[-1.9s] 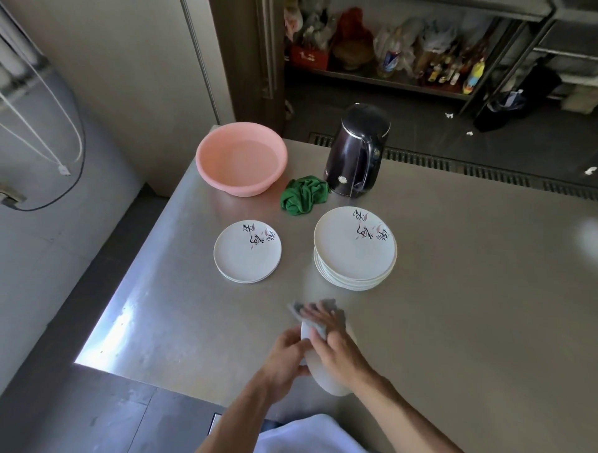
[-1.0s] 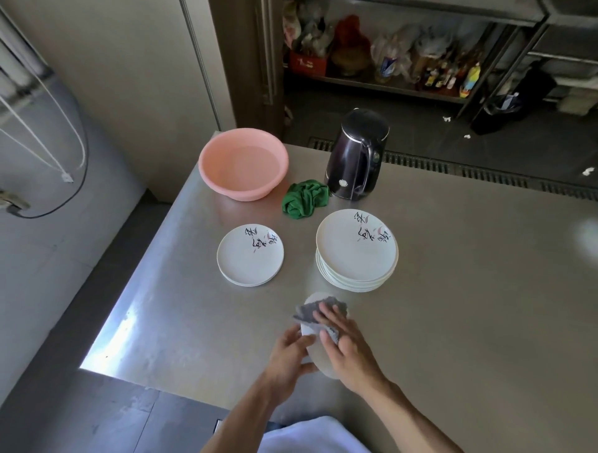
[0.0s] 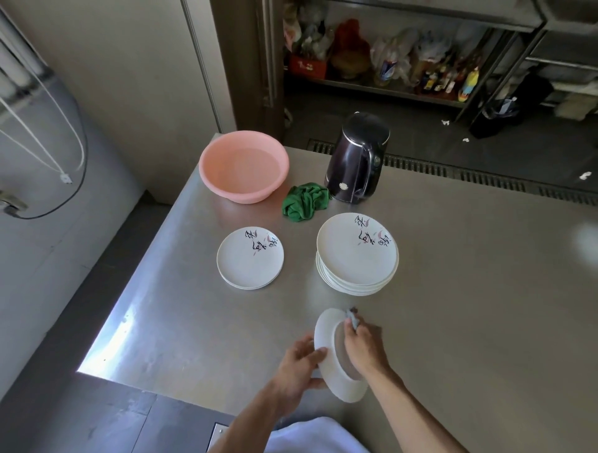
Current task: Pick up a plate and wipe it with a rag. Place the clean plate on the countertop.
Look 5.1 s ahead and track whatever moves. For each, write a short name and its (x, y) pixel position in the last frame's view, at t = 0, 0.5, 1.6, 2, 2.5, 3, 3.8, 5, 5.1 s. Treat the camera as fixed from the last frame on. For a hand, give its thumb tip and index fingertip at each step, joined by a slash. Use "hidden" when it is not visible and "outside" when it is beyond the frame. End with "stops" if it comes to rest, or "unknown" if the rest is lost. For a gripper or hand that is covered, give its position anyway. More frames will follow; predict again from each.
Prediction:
white plate with black calligraphy: (340, 355) (336, 341) (308, 323) (326, 344) (319, 340) (302, 326) (328, 248) (359, 246) (359, 246)
gray-blue rag: (353, 319) (345, 310) (321, 329) (365, 317) (311, 335) (299, 327) (327, 325) (299, 248) (287, 249)
left hand: (324, 351)/(330, 338) (330, 342)/(331, 330) (299, 317)/(309, 318) (294, 335)/(306, 341) (284, 329)/(300, 328) (265, 322)/(284, 321) (291, 245)/(302, 238) (222, 270)/(224, 268) (221, 269)/(223, 267)
right hand: (349, 318)/(346, 308) (342, 315)/(337, 301) (320, 345)/(321, 321) (362, 316)/(356, 324) (296, 353)/(292, 328) (285, 351)/(278, 327) (332, 317)/(323, 319) (296, 251)/(293, 254) (289, 247)/(283, 251)

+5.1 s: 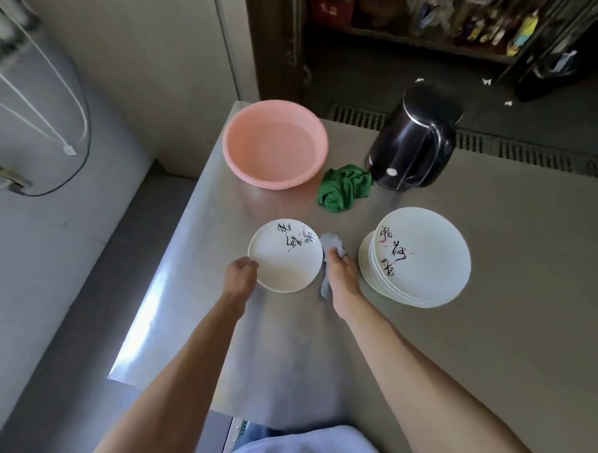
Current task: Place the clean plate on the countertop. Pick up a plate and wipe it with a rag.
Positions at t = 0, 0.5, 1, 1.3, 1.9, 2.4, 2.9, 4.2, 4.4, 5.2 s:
white plate with black calligraphy: (285, 254) (284, 255) (326, 316) (384, 370) (385, 379) (387, 384) (379, 384) (366, 377) (373, 376) (372, 375)
gray-blue rag: (331, 252) (323, 260) (364, 300) (389, 355) (378, 362) (371, 352) (371, 353) (382, 346) (364, 348) (353, 350)
left hand: (255, 272)/(258, 271) (251, 255)/(253, 256) (290, 307)/(301, 296) (352, 353)/(362, 345) (348, 366)/(368, 363) (355, 387)/(361, 364) (342, 387)/(351, 365) (333, 382)/(328, 360) (348, 375)/(352, 358) (350, 380)/(361, 369)
right hand: (332, 249)/(326, 254) (326, 253)/(317, 257) (359, 313)/(352, 310) (360, 370)/(363, 336) (360, 385)/(353, 353) (360, 363)/(355, 341) (357, 364)/(350, 345) (361, 355)/(360, 337) (349, 360)/(344, 337) (347, 365)/(339, 343)

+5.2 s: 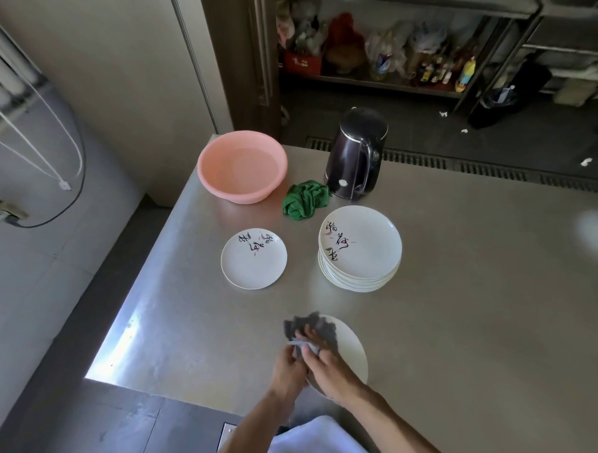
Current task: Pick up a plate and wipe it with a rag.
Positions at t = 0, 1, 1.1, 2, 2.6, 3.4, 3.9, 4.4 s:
white plate with black calligraphy: (330, 356) (320, 341) (318, 345) (305, 334) (326, 325) (324, 347) (327, 345) (328, 342)
gray-blue rag: (310, 333) (335, 321) (326, 318) (316, 347) (378, 321) (346, 329) (335, 313) (317, 311)
left hand: (308, 359)/(318, 348) (301, 353)/(307, 335) (302, 342)/(297, 347) (282, 329)/(287, 316) (290, 319)/(306, 321) (302, 333)/(307, 332) (317, 336)/(321, 329) (311, 332)/(321, 328)
right hand: (304, 344)/(299, 328) (327, 330)/(326, 319) (317, 333)/(320, 317) (304, 370)/(301, 343) (368, 307)/(359, 311) (329, 336)/(332, 315) (321, 325)/(321, 304) (311, 325)/(303, 304)

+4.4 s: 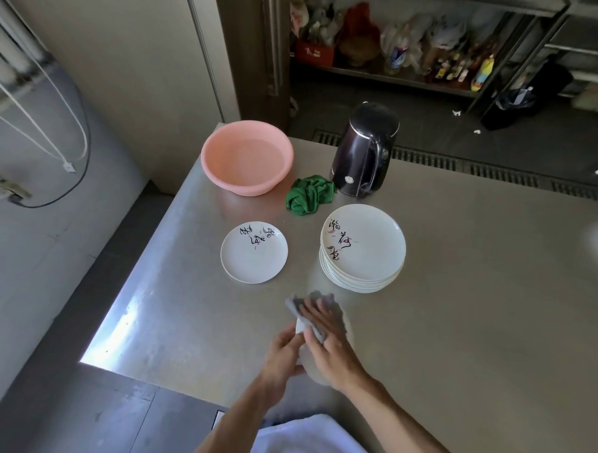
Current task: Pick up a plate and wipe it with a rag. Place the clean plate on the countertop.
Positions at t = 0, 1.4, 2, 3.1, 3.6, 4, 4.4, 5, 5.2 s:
white plate with black calligraphy: (324, 343) (322, 347) (313, 337) (331, 339) (271, 294) (312, 249) (347, 241) (366, 239) (366, 240)
gray-blue rag: (315, 310) (317, 306) (338, 327) (343, 317) (350, 326) (341, 333) (350, 327) (345, 328) (342, 329)
left hand: (307, 331)/(318, 328) (315, 347)/(313, 345) (296, 334)/(306, 327) (294, 322)/(312, 325) (229, 304)/(248, 300) (273, 255)/(284, 244) (311, 239)/(327, 234) (339, 242)/(329, 227) (341, 243)/(321, 224)
right hand: (307, 325)/(301, 303) (318, 324)/(314, 302) (326, 337)/(325, 316) (321, 319)/(324, 299) (347, 324)/(336, 322) (349, 324)/(341, 331) (357, 324)/(347, 322) (353, 320)/(348, 321) (350, 317)/(343, 321)

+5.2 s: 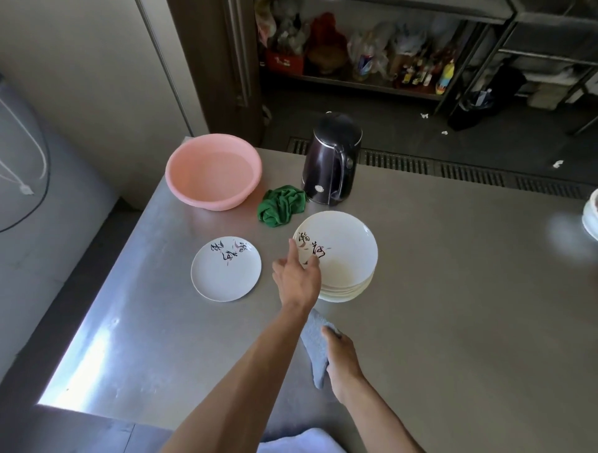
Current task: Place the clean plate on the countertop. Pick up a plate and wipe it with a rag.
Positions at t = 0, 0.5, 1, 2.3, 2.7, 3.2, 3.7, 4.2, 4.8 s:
white plate with black calligraphy: (226, 269) (225, 269) (232, 288) (281, 351) (295, 362) (287, 355) (295, 361) (295, 362) (283, 357)
gray-blue rag: (317, 342) (292, 333) (293, 319) (308, 342) (302, 337) (318, 343) (288, 335) (274, 342) (301, 334)
left hand: (310, 255)/(290, 237) (212, 293)/(207, 301) (217, 321)/(215, 303) (249, 357)/(260, 340) (260, 371)/(272, 351) (261, 373)/(260, 360) (273, 371)/(280, 346) (269, 369)/(260, 365) (264, 372)/(264, 362)
right hand: (324, 329)/(317, 334) (302, 327)/(292, 326) (303, 310)/(290, 310) (291, 365)/(289, 341) (281, 354)/(282, 331) (288, 344)/(295, 327) (270, 347)/(269, 328) (261, 355)/(256, 338) (276, 335)/(280, 321)

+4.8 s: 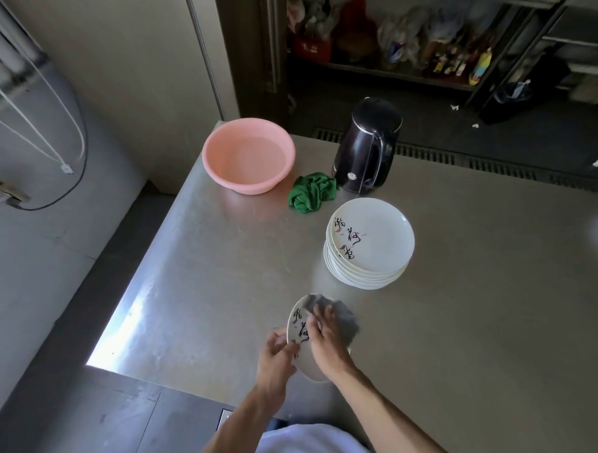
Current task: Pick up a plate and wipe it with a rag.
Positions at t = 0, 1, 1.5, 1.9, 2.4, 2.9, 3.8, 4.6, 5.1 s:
white plate with black calligraphy: (317, 338) (318, 345) (303, 337) (303, 341) (310, 304) (320, 327) (312, 336) (290, 313) (294, 318)
gray-blue rag: (333, 318) (309, 321) (331, 318) (328, 319) (327, 324) (372, 303) (299, 307) (289, 296) (281, 294)
left hand: (297, 351)/(297, 342) (291, 345)/(287, 333) (286, 352)/(295, 332) (279, 342)/(273, 337) (291, 301)/(292, 301) (281, 320)/(287, 329) (288, 332)/(296, 330) (271, 312)/(291, 316) (279, 317)/(299, 325)
right hand: (309, 316)/(311, 304) (301, 329)/(298, 316) (311, 324)/(314, 312) (306, 333)/(311, 317) (315, 326)/(315, 324) (371, 307)/(363, 307) (286, 324)/(284, 302) (279, 310)/(276, 286) (281, 308)/(277, 286)

